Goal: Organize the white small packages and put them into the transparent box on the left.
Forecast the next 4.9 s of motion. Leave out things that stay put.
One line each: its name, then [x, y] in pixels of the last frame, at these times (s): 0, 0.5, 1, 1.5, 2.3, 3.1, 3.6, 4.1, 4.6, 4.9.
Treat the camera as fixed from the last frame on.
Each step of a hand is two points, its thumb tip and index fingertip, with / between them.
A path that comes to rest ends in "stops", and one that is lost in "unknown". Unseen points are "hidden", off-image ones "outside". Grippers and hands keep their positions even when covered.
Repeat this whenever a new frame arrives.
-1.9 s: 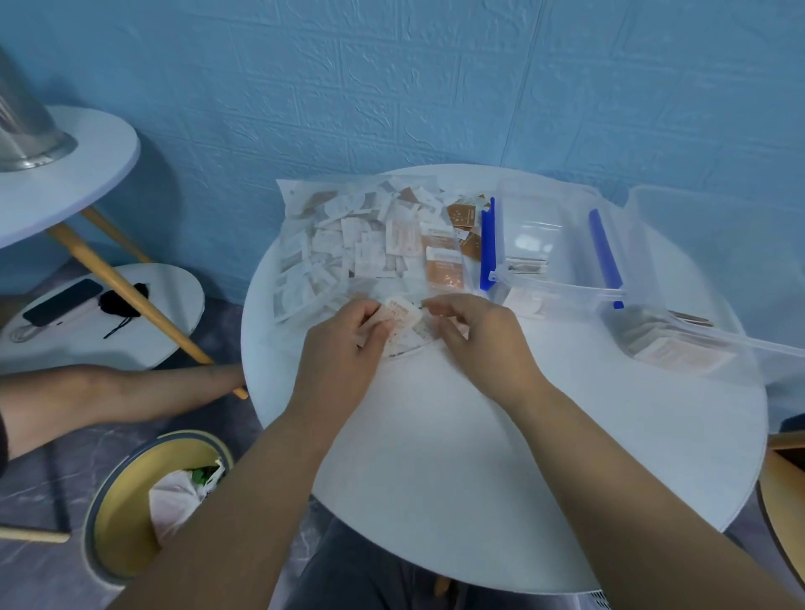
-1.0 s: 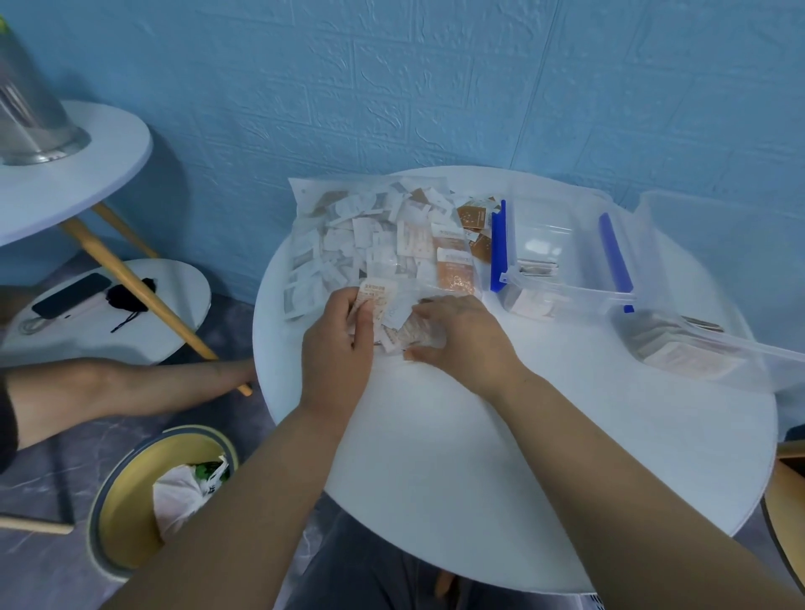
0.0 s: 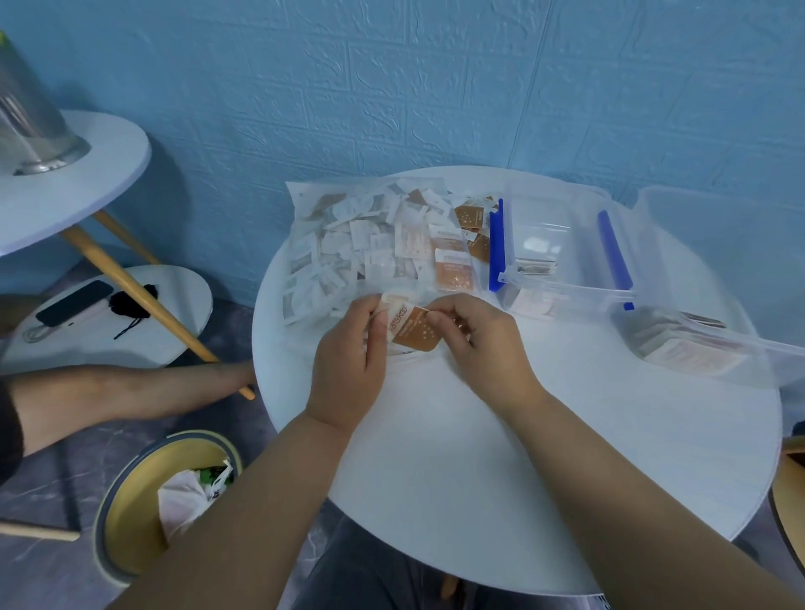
stack of orange-and-white packets: [407, 323] [402, 278] [403, 280] [403, 284] [401, 275] [564, 388] [566, 401] [572, 397] [555, 398] [597, 393]
left hand: [385, 309]/[388, 299] [393, 276]/[387, 261] [393, 282]/[387, 266] [394, 286]/[389, 270] [392, 276]/[389, 261] [563, 391]/[570, 365] [559, 401]/[559, 360] [549, 394]/[556, 358] [546, 408]/[551, 370] [595, 400]/[591, 370]
right hand: [431, 311]/[421, 310] [449, 318]/[441, 318] [437, 306]/[439, 289] [427, 292]/[434, 296] [486, 290]/[486, 299] [600, 360]/[590, 351] [608, 363]/[601, 372] [616, 381]/[602, 365] [556, 412]/[543, 382] [591, 394]/[583, 378]

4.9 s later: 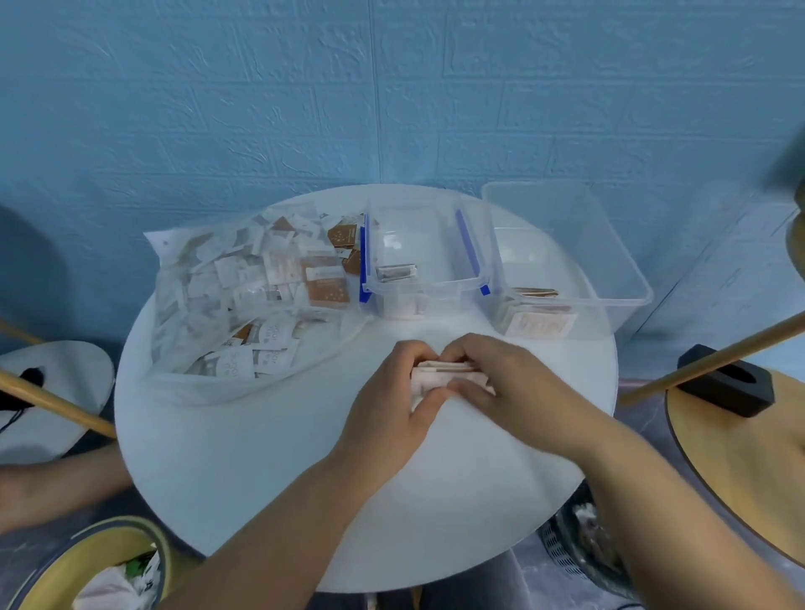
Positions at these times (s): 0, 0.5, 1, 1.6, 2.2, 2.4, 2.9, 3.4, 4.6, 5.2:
stack of orange-and-white packets: [444, 377] [542, 248] [529, 283] [535, 281] hidden hidden hidden hidden hidden hidden
left hand: [452, 383]/[440, 357] [518, 286]/[502, 273] [517, 288]/[502, 272] [467, 290]/[473, 277] [272, 381]/[264, 357] [254, 373]/[270, 352] [268, 371]/[254, 329] [202, 346]/[210, 338] [185, 346]/[174, 333] [202, 350]/[186, 332]
right hand: [445, 379]/[434, 366] [552, 244]/[533, 227] [519, 279]/[510, 277] [504, 235]/[497, 234] [292, 347]/[277, 317] [280, 360]/[266, 329] [295, 349]/[291, 317] [291, 341]/[283, 324] [245, 383]/[272, 344] [260, 385]/[265, 345]

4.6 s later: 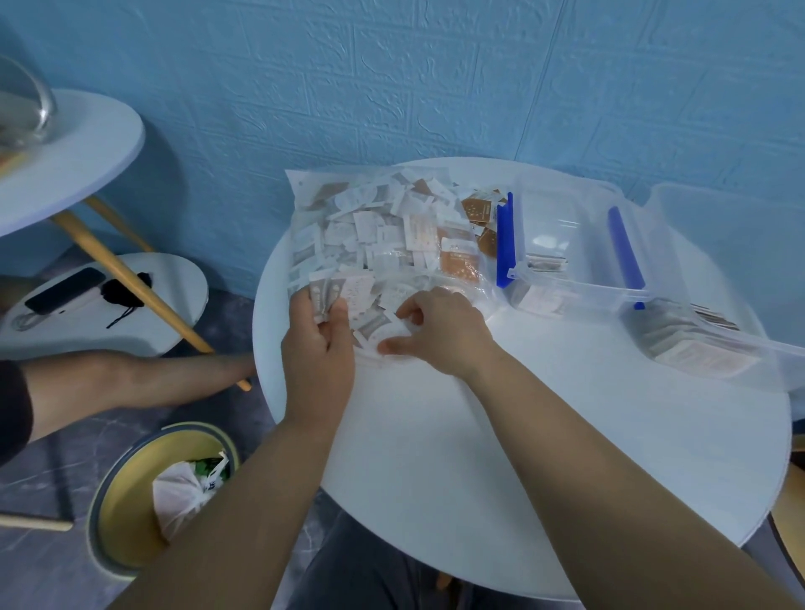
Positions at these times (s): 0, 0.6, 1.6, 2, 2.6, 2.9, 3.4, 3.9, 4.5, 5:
stack of small white packets: [350, 294] [355, 296] [353, 299] [362, 302] [560, 353] [554, 362] [538, 361] [529, 352] [539, 359] [591, 290]
left hand: [336, 296]/[322, 279] [349, 303]/[332, 281] [346, 301]/[332, 282] [356, 303]/[351, 287] [522, 355]/[528, 334] [552, 373]/[535, 345] [529, 367]/[519, 332] [512, 361]/[493, 296] [522, 368]/[506, 351] [568, 296]/[549, 273]
right hand: [373, 344]/[397, 310] [387, 349]/[392, 309] [391, 351]/[393, 308] [403, 336]/[399, 286] [554, 363]/[575, 329] [539, 376]/[551, 312] [547, 338]/[534, 327] [527, 361]/[516, 314] [539, 367]/[527, 323] [573, 297]/[561, 271]

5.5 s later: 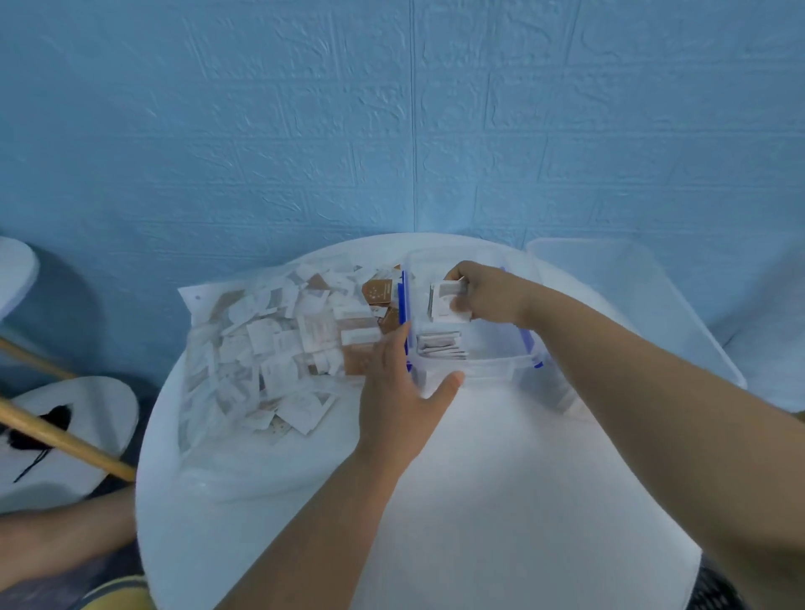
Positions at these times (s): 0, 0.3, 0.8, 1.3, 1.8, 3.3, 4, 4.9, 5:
stack of small white packets: [449, 301] [435, 315] [435, 330] [435, 333] [435, 333] hidden hidden hidden hidden
left hand: [459, 374]/[409, 318] [463, 373]/[408, 320] [463, 374]/[410, 319] [439, 365]/[406, 320] [262, 432]/[266, 411] [283, 451]/[273, 397] [263, 484]/[282, 425] [298, 466]/[268, 407] [301, 462]/[267, 404]
right hand: [456, 301]/[446, 290] [441, 318]/[431, 303] [430, 328]/[423, 320] [423, 312]/[421, 313] [318, 429]/[305, 426] [309, 438]/[289, 394] [317, 454]/[293, 426] [307, 450]/[317, 393] [315, 455]/[318, 395]

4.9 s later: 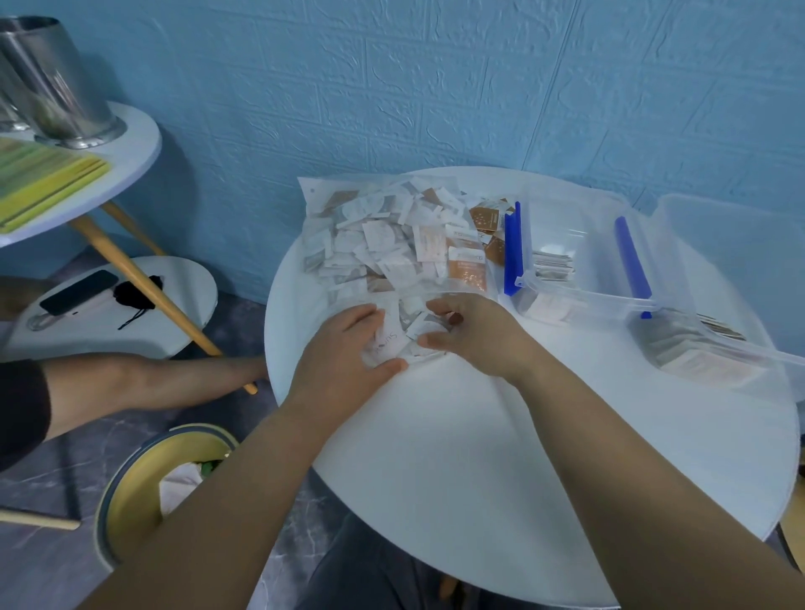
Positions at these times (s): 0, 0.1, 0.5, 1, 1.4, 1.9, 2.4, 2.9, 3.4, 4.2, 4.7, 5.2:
stack of small white packets: hidden hidden hidden [390, 308] [406, 323] [361, 320] [384, 318] [520, 347] [518, 366] [519, 378] [509, 375] [514, 370]
left hand: [403, 352]/[381, 297] [406, 349]/[380, 293] [381, 336]/[384, 314] [369, 302]/[385, 274] [404, 312]/[407, 294] [351, 310]/[347, 293] [377, 308]/[373, 291] [509, 340]/[522, 323] [533, 377]/[540, 340] [527, 395]/[527, 346] [516, 385]/[495, 340] [512, 378]/[499, 348]
right hand: [414, 340]/[423, 296] [418, 346]/[423, 298] [417, 350]/[420, 309] [474, 281]/[483, 258] [414, 325]/[426, 306] [393, 348]/[426, 314] [471, 307]/[478, 292] [539, 355]/[543, 337] [523, 393]/[528, 332] [543, 367]/[534, 341] [528, 388]/[515, 346] [527, 380]/[519, 346]

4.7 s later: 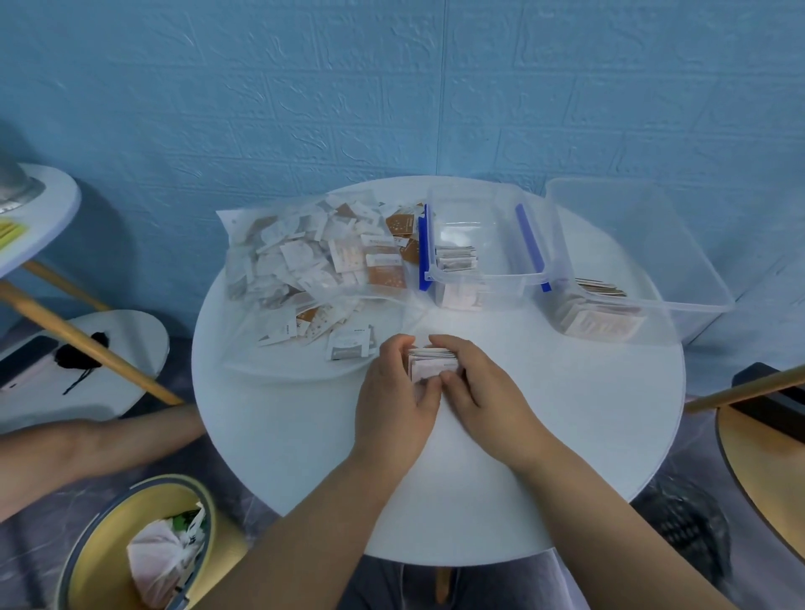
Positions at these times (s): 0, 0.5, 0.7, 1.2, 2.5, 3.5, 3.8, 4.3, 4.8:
stack of small white packets: [431, 363] [437, 358] [449, 326] [464, 219] [455, 252] [450, 239] stops
small white packets with gray print: [351, 343] [351, 343] [351, 343] [351, 343] [351, 343] [358, 344] [364, 323] [366, 293] [361, 304]
small white packet: hidden hidden hidden hidden hidden hidden hidden [304, 324] [316, 335]
left hand: [435, 371]/[411, 333] [432, 365]/[418, 340] [444, 330]/[428, 299] [462, 237]/[440, 213] [480, 266]/[438, 232] [338, 353]/[346, 346] [293, 311]/[306, 301] [321, 352]/[339, 341] [321, 343]/[301, 317]
right hand: [442, 371]/[428, 335] [444, 364]/[433, 334] [448, 334]/[438, 309] [468, 222]/[462, 201] [448, 238]/[446, 239] [352, 356]/[351, 309] [366, 325]/[358, 311] [368, 295]/[363, 274] [366, 303]/[357, 290]

